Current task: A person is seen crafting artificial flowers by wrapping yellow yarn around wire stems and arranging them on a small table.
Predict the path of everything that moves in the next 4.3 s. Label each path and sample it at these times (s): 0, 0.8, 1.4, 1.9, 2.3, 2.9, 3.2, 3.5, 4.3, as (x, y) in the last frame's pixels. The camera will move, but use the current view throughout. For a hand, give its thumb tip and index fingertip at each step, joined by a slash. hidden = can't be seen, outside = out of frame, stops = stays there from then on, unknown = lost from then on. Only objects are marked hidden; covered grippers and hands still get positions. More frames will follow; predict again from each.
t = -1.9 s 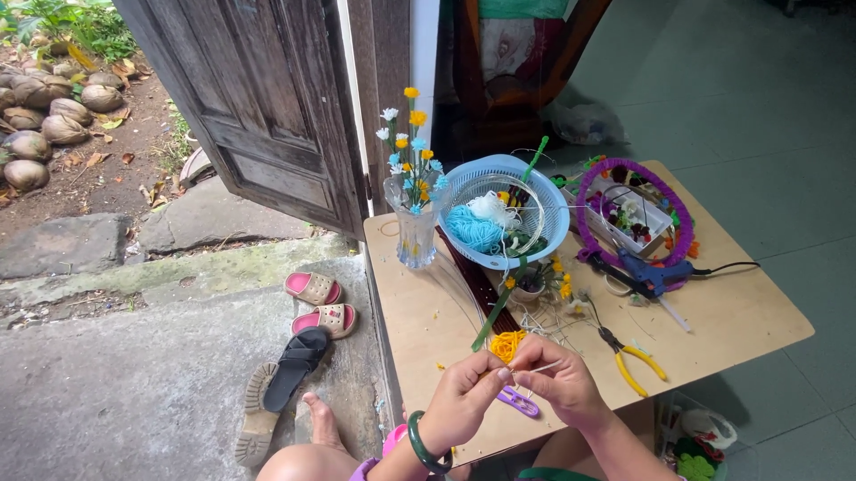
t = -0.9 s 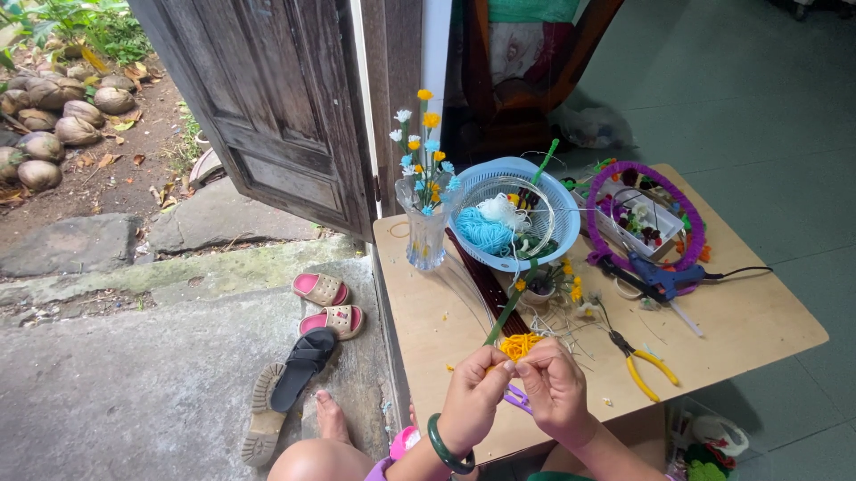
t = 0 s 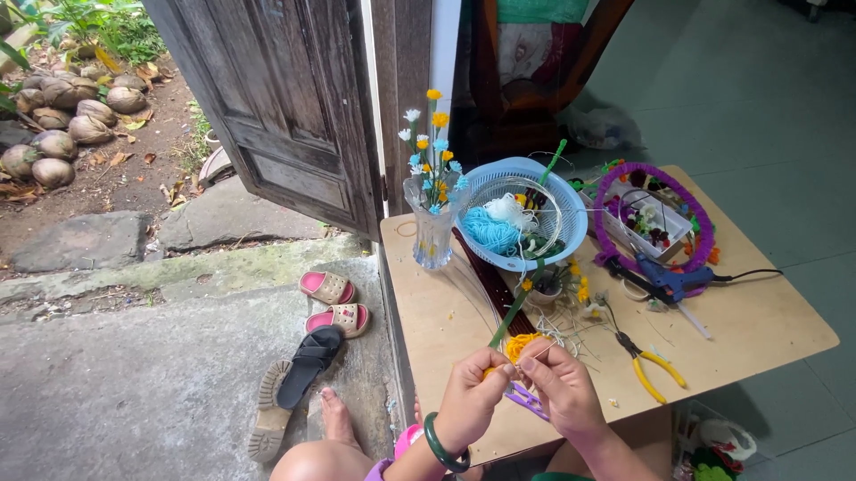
yellow yarn flower on wire stem: (496, 371) (487, 372) (519, 375) (518, 371) (521, 367) (507, 376) (516, 386) (521, 387) (532, 372)
left hand: (507, 372)/(513, 378) (503, 373)/(502, 381) (511, 388)/(514, 374) (497, 389)/(505, 356) (489, 382)/(491, 369) (489, 377)/(493, 347) (500, 384)/(505, 345) (496, 383)/(498, 343) (489, 387)/(495, 384)
right hand: (527, 365)/(521, 367) (531, 384)/(533, 359) (527, 384)/(522, 377) (541, 377)/(536, 369) (547, 372)/(542, 366) (508, 416)/(517, 350) (498, 407)/(497, 366) (510, 401)/(503, 378) (552, 374)/(549, 368)

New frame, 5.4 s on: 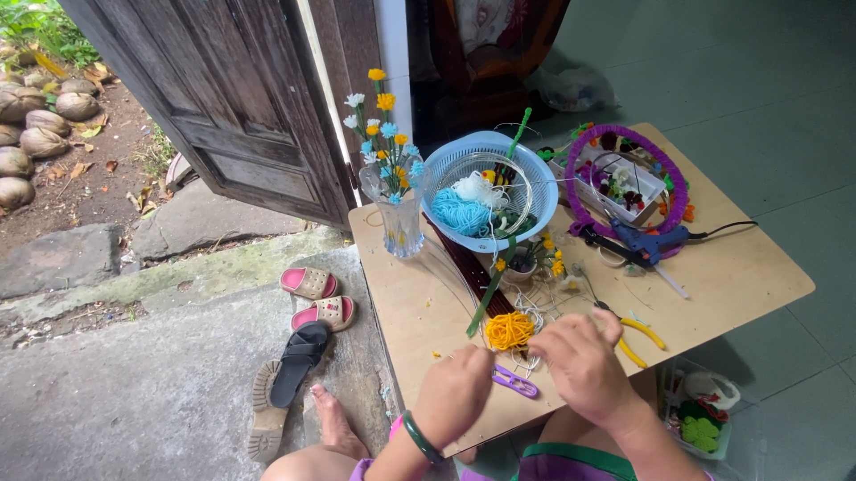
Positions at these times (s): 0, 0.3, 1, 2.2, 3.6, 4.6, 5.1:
yellow yarn flower on wire stem: (515, 351) (421, 321) (407, 324) (438, 311) (445, 335) (440, 337) (452, 334)
long green floral tape strip: (484, 303) (484, 303) (489, 263) (514, 253) (490, 277) stops
small piece of green tape: hidden hidden hidden (557, 244) (450, 320) (450, 326) (455, 328)
left hand: (490, 367)/(486, 364) (419, 336)/(424, 327) (407, 333)/(412, 331) (439, 317)/(450, 313) (453, 346)/(425, 304) (443, 338)/(448, 328) (449, 339)/(455, 337)
right hand: (541, 349)/(530, 348) (501, 341)/(493, 333) (484, 311)/(478, 307) (550, 252)/(542, 240) (463, 325)/(456, 323) (466, 340)/(456, 304) (467, 336)/(461, 331)

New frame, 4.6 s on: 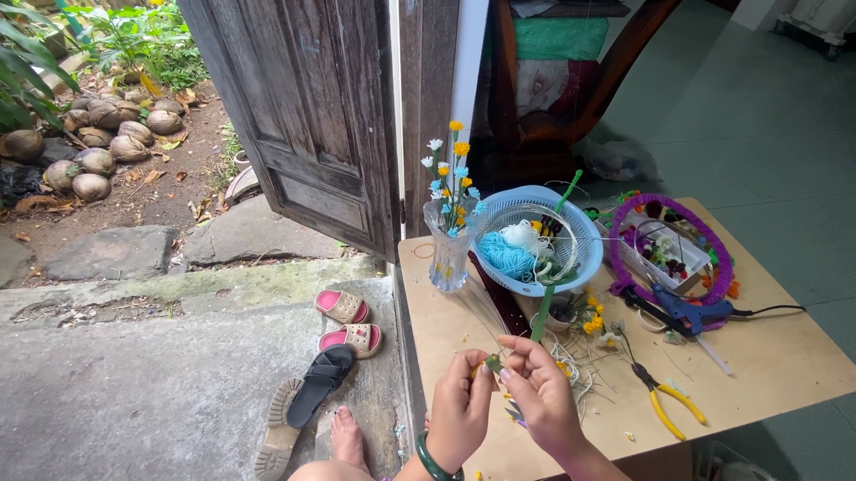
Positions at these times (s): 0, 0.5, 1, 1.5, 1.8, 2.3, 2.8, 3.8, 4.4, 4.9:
yellow yarn flower on wire stem: (483, 371) (494, 370) (497, 370) (494, 376) (499, 376) (501, 377) (498, 393) (506, 385) (500, 400) (503, 383)
small piece of green tape: (494, 362) (498, 365) (501, 366) (503, 369) (506, 372) (506, 374) (502, 386) (508, 376) (507, 391) (513, 376)
left hand: (486, 372)/(493, 363) (492, 375)/(498, 374) (495, 379)/(494, 360) (495, 384)/(500, 365) (499, 387)/(502, 369) (494, 390)/(500, 372) (491, 391)/(497, 397) (496, 391)/(503, 381) (497, 398)/(504, 399) (503, 388)/(508, 379)
right hand: (507, 378)/(500, 342) (508, 375)/(503, 370) (508, 377)/(501, 369) (511, 381)/(507, 371) (512, 385)/(510, 378) (509, 386)/(504, 380) (509, 391)/(511, 396) (515, 386)/(513, 383) (515, 392)/(513, 394) (519, 384)/(516, 380)

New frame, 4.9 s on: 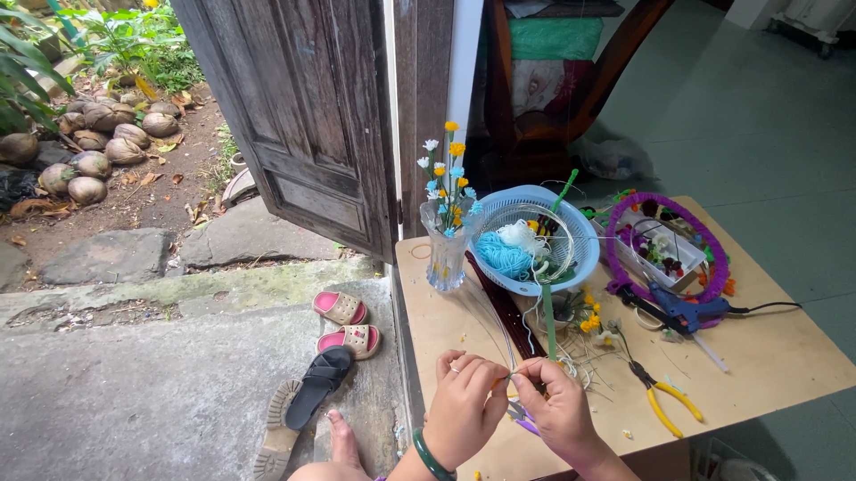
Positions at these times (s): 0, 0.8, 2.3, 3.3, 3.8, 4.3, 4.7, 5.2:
yellow yarn flower on wire stem: (500, 383) (511, 405) (507, 400) (513, 397) (515, 388) (501, 402) stops
small piece of green tape: (511, 375) (521, 392) (516, 397) (523, 393) (519, 386) hidden hidden hidden
left hand: (501, 388)/(505, 379) (508, 396)/(514, 395) (504, 405)/(506, 403) (516, 404)/(518, 397) (513, 397)/(515, 387) (515, 407)/(517, 410) (516, 411)/(515, 386) (511, 402)/(512, 394)
right hand: (517, 383)/(514, 380) (526, 396)/(521, 397) (524, 406)/(520, 400) (528, 396)/(526, 396) (524, 395)/(514, 379) (524, 402)/(518, 397) (521, 397)/(526, 400) (524, 402)/(523, 392)

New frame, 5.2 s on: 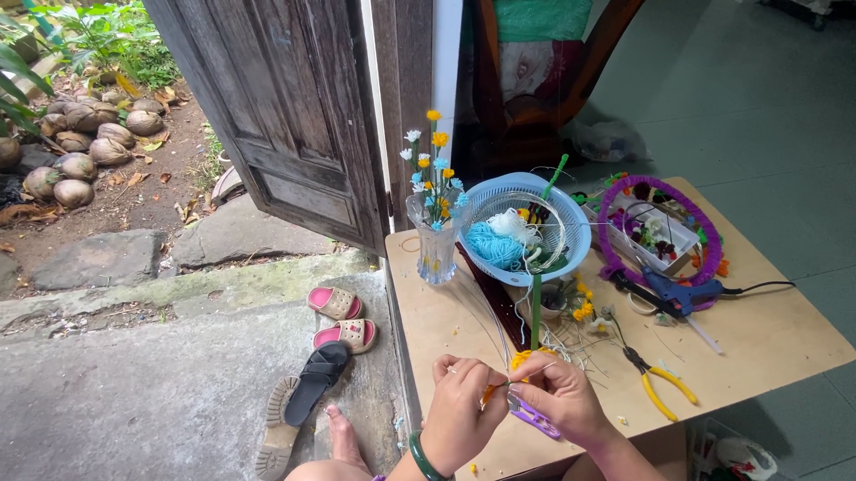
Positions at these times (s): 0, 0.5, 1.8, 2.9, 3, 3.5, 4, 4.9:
yellow yarn flower on wire stem: (491, 393) (497, 391) (509, 396) (507, 390) (507, 390) (510, 391) (505, 388) (505, 384)
left hand: (503, 394)/(504, 387) (506, 399)/(506, 385) (510, 406)/(512, 421) (504, 395)/(504, 396) (501, 398)/(507, 393) (493, 402)/(510, 396) (499, 395)/(511, 390) (498, 390)/(504, 381)
right hand: (517, 394)/(515, 383) (516, 390)/(516, 393) (525, 405)/(524, 405) (521, 393)/(519, 392) (520, 391)/(520, 393) (523, 395)/(519, 388) (518, 383)/(523, 384) (521, 375)/(528, 381)

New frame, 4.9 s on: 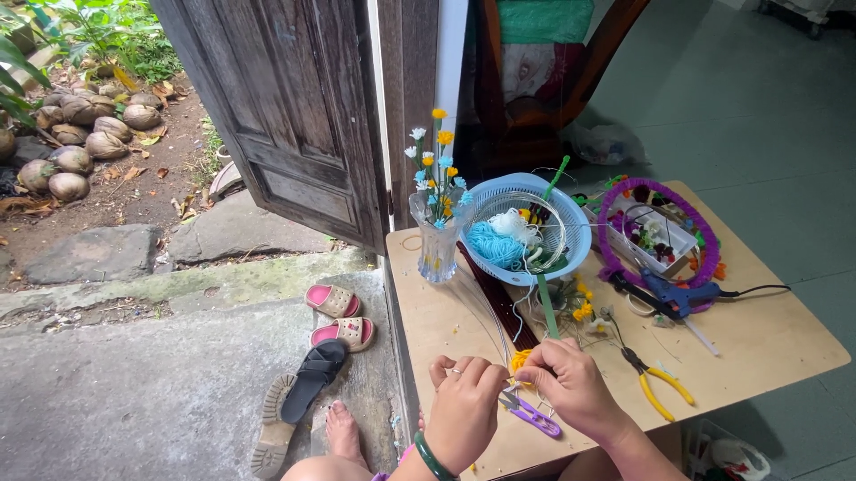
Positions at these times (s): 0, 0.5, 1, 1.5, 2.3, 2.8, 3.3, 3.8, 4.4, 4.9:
yellow yarn flower on wire stem: (506, 381) (502, 375) (504, 376) (506, 376) (515, 382) (517, 381) (516, 373) (524, 378) (477, 399) (520, 372)
left hand: (498, 387)/(504, 378) (491, 384)/(502, 373) (500, 384)/(500, 384) (491, 387)/(501, 381) (514, 384)/(516, 380) (507, 391)/(520, 385) (503, 384)/(515, 373) (508, 381)/(514, 383) (474, 347)/(475, 346) (498, 364)/(500, 361)
right hand: (522, 372)/(528, 379) (524, 372)/(535, 380) (522, 370)/(524, 380) (527, 377)/(527, 381) (526, 379)/(529, 386) (529, 381)/(533, 386) (527, 380)/(522, 378) (529, 370)/(522, 372) (516, 372)/(500, 354) (516, 362)/(512, 352)

